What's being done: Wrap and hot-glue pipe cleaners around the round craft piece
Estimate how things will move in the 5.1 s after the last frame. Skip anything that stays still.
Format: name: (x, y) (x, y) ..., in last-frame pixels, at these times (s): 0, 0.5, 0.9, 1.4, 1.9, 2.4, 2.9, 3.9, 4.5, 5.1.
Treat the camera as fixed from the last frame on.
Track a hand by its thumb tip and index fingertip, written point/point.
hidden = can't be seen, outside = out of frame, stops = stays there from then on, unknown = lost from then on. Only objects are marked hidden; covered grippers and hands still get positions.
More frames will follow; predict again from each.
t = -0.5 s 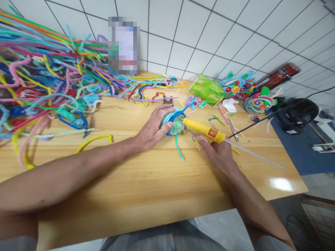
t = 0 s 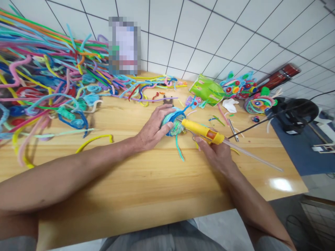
yellow hot glue gun: (204, 132) (203, 132) (202, 133) (202, 132) (205, 131) (206, 131) (204, 132) (205, 131) (205, 131) (239, 133)
right hand: (195, 138)/(195, 137) (195, 137)/(196, 139) (194, 138)/(195, 138) (194, 138)/(195, 138) (195, 137)/(198, 139) (196, 136)/(197, 138) (195, 137)/(197, 139) (195, 136)/(198, 139) (195, 135)/(195, 135) (226, 135)/(220, 134)

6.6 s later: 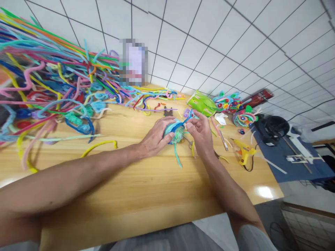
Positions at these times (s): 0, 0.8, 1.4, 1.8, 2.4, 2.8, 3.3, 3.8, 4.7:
left hand: (173, 135)/(176, 122) (173, 135)/(177, 123) (172, 136)/(176, 131) (172, 136)/(176, 132) (173, 135)/(178, 133) (173, 136)/(178, 133) (173, 136)/(178, 133) (172, 135)/(178, 132) (173, 136)/(175, 129)
right hand: (185, 123)/(191, 113) (182, 127)/(187, 123) (182, 127)/(186, 123) (182, 127)/(187, 123) (183, 127)/(187, 123) (182, 127)/(187, 123) (180, 127)/(185, 123) (179, 127)/(184, 123) (178, 129)/(183, 124)

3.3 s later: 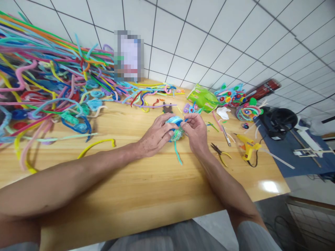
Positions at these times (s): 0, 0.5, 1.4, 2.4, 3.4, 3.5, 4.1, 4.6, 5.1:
dark blue pipe cleaner: (187, 120) (186, 119) (185, 121) (184, 119) (180, 110) (182, 110) (190, 112) (193, 113) (193, 114)
left hand: (172, 133)/(178, 129) (172, 132)/(177, 129) (172, 132)/(174, 126) (172, 132)/(175, 118) (173, 133)/(171, 119) (173, 133)/(171, 118) (174, 135)/(173, 118) stops
right hand: (180, 123)/(185, 118) (178, 123)/(184, 118) (177, 125)/(183, 119) (178, 124)/(182, 117) (176, 126)/(178, 117) (176, 125)/(179, 118) (178, 124)/(183, 121) stops

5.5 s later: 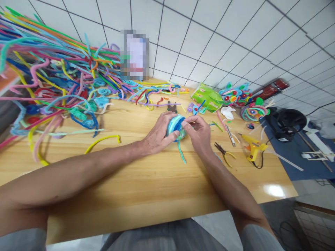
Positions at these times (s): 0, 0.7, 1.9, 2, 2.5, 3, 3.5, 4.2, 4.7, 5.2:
dark blue pipe cleaner: (198, 112) (201, 113) (200, 112) (199, 112) (201, 113) (200, 112) (200, 112) (191, 112) stops

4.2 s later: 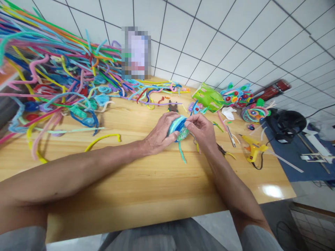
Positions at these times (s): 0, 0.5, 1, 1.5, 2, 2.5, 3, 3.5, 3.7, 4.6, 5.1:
dark blue pipe cleaner: (193, 112) (192, 112) (192, 113) (191, 112) (191, 112) (197, 111) (200, 112) (200, 111) (201, 111) (192, 112) (190, 113)
right hand: (183, 123)/(186, 123) (183, 123)/(187, 122) (183, 123)/(187, 122) (181, 125)/(187, 119) (183, 125)/(183, 120) (182, 125)/(183, 120) (182, 125)/(183, 121) (183, 125)/(183, 122) (183, 125)/(183, 121) (196, 115)/(198, 112) (251, 152)/(253, 152)

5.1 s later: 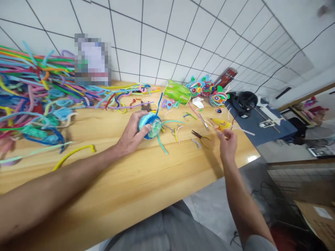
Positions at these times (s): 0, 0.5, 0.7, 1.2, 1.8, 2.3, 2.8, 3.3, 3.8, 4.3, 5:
yellow hot glue gun: (224, 125) (223, 117) (203, 115) (178, 120) (177, 122) (175, 123) stops
dark blue pipe cleaner: (158, 108) (158, 106) (156, 105) (156, 104) stops
right hand: (219, 130)/(221, 130) (213, 119)/(214, 122) (196, 122)/(194, 121) (175, 126)/(175, 126) (173, 129)/(176, 131) (173, 129)/(174, 129) (172, 130)/(175, 132) (173, 130)/(178, 133) stops

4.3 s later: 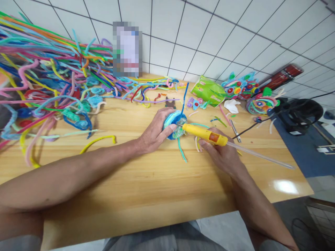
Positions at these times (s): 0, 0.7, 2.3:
yellow hot glue gun: (207, 135) (207, 134) (278, 125)
right hand: (199, 139)/(204, 144) (199, 138)/(205, 142) (263, 126)/(258, 131)

